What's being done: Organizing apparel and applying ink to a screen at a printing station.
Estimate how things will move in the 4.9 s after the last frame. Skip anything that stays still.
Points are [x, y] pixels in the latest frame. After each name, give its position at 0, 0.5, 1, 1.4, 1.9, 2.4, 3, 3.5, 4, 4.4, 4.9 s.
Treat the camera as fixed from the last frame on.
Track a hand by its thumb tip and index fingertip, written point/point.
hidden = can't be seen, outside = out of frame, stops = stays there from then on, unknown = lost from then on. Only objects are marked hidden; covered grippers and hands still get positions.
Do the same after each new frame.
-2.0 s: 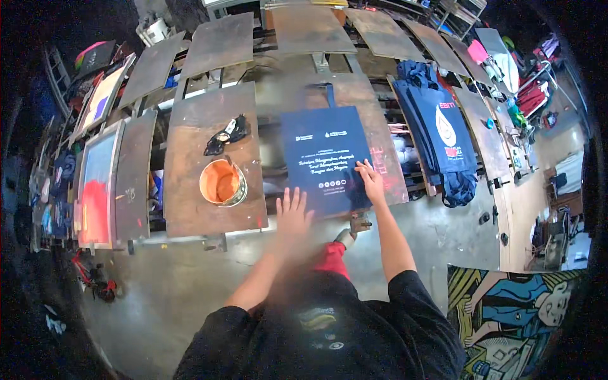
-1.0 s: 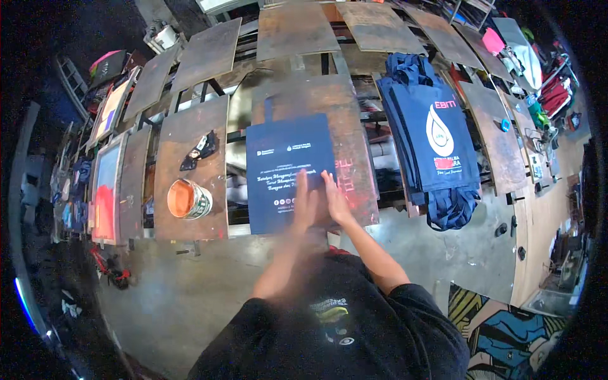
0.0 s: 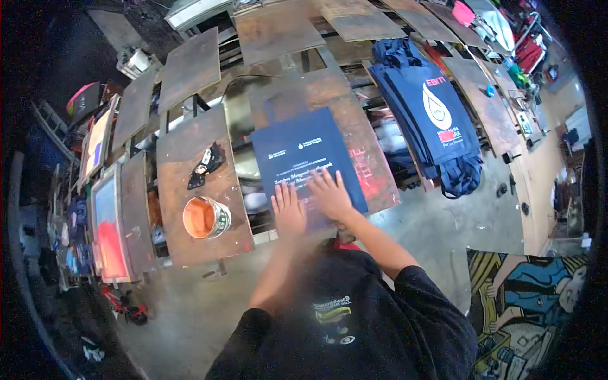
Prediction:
left hand: [301, 201]/[291, 184] [305, 200]/[294, 182] [304, 202]/[293, 184] [300, 204]/[289, 186] [297, 196]/[286, 184] [292, 178]/[276, 163] [279, 164]/[264, 155] [291, 150]/[274, 136] [292, 148]/[266, 137] stops
right hand: [311, 198]/[310, 179] [336, 187]/[339, 168] [321, 190]/[319, 170] [319, 192]/[318, 172] [317, 193]/[317, 172] [318, 181]/[321, 157] [311, 166]/[314, 144] [312, 137]/[319, 118] [313, 135]/[322, 116] unknown

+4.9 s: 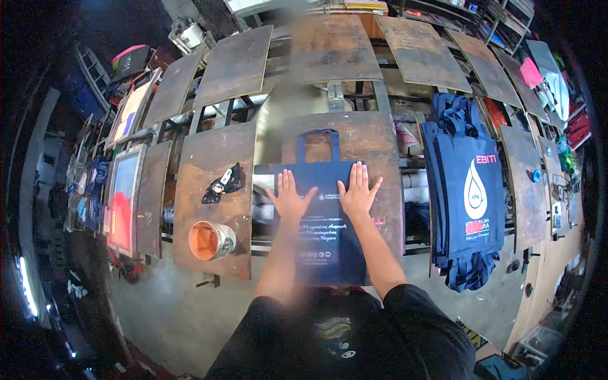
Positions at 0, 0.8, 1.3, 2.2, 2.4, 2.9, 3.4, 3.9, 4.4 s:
left hand: [316, 189]/[287, 170] [302, 204]/[296, 182] [309, 228]/[299, 209] [306, 241]/[295, 224] [306, 241]/[295, 223] [307, 239]/[297, 222] [329, 236]/[324, 218] [332, 238]/[325, 219] [337, 240]/[331, 223]

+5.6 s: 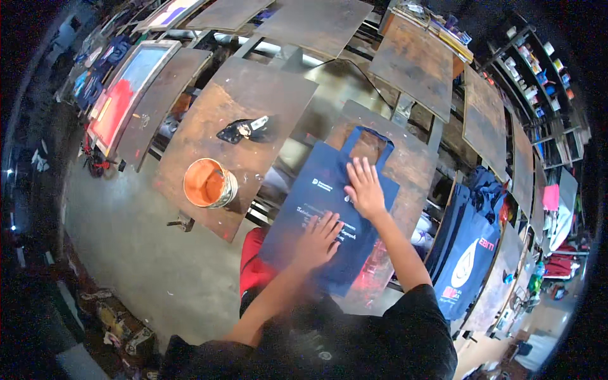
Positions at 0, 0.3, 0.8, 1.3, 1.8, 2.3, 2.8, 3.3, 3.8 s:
left hand: [337, 243]/[340, 222] [337, 243]/[340, 221] [309, 237]/[303, 214] [294, 243]/[285, 220] [297, 238]/[288, 216] [314, 237]/[313, 215] [313, 239]/[312, 216] [315, 243]/[313, 219] [317, 245]/[314, 221]
right hand: [346, 188]/[350, 165] [342, 209]/[352, 188] [340, 206]/[351, 184] [300, 221]/[306, 199] [335, 231]/[352, 214] [319, 246]/[336, 229] [336, 229]/[356, 213] [361, 189]/[381, 176] [318, 205]/[320, 186]

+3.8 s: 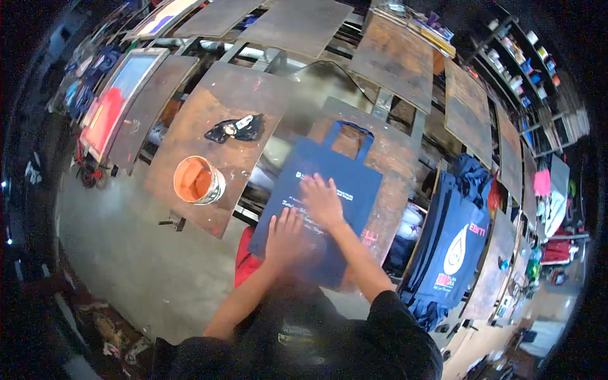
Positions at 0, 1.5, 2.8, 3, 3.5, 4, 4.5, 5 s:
left hand: [305, 238]/[301, 215] [304, 232]/[301, 209] [306, 227]/[304, 204] [323, 218]/[325, 194] [327, 196]/[327, 171] stops
right hand: [305, 199]/[305, 181] [319, 241]/[339, 226] [315, 243]/[336, 228] [313, 243]/[334, 229] [316, 237]/[330, 220] [348, 177]/[362, 163] [305, 171]/[318, 150] [378, 206]/[399, 199]

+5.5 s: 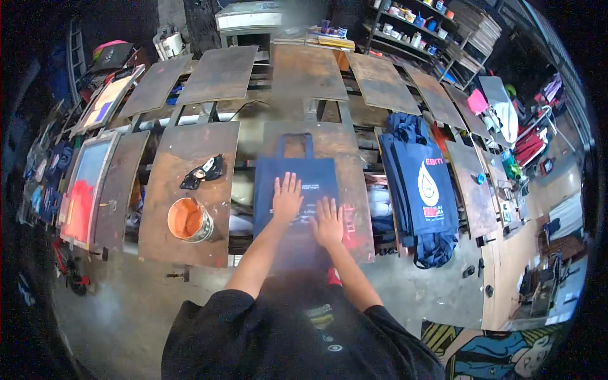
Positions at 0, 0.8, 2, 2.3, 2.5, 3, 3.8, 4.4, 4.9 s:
left hand: [303, 198]/[298, 180] [309, 217]/[301, 198] [238, 283]/[247, 256] [252, 295]/[266, 258] [244, 301]/[257, 257] outside/[170, 340] [141, 369]/[133, 335] [102, 332]/[102, 302] [70, 322]/[67, 291]
right hand: [310, 218]/[320, 200] [313, 214]/[320, 198] [316, 237]/[319, 212] [310, 309]/[298, 281] [307, 316]/[295, 295] outside/[209, 371] [164, 371]/[147, 358] [125, 337]/[110, 324] [94, 325]/[77, 306]

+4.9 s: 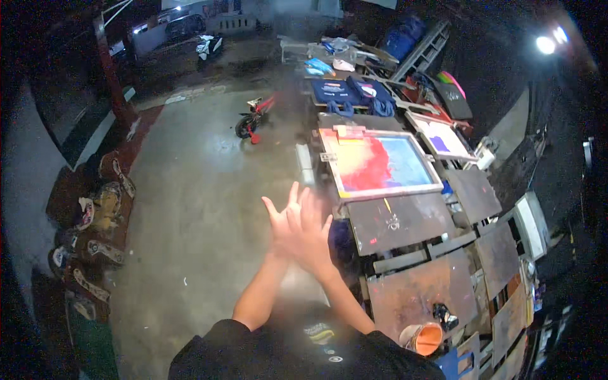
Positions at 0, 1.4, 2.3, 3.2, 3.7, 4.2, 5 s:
screen printing frame with red ink and blue mesh: [379, 163] [376, 165] [381, 174] [383, 174] [380, 177] [381, 174] [385, 170]
left hand: [260, 196]/[296, 183] [304, 133]/[315, 140] [329, 138]/[323, 138] [330, 138]/[329, 141] [331, 133]/[330, 139] [336, 117]/[334, 135] [342, 125]/[338, 139]
right hand: [274, 243]/[289, 210] [349, 195]/[360, 195] [347, 204]/[367, 224] [350, 207]/[364, 228] [352, 206]/[364, 223] [371, 204]/[360, 209] [371, 202]/[370, 209]

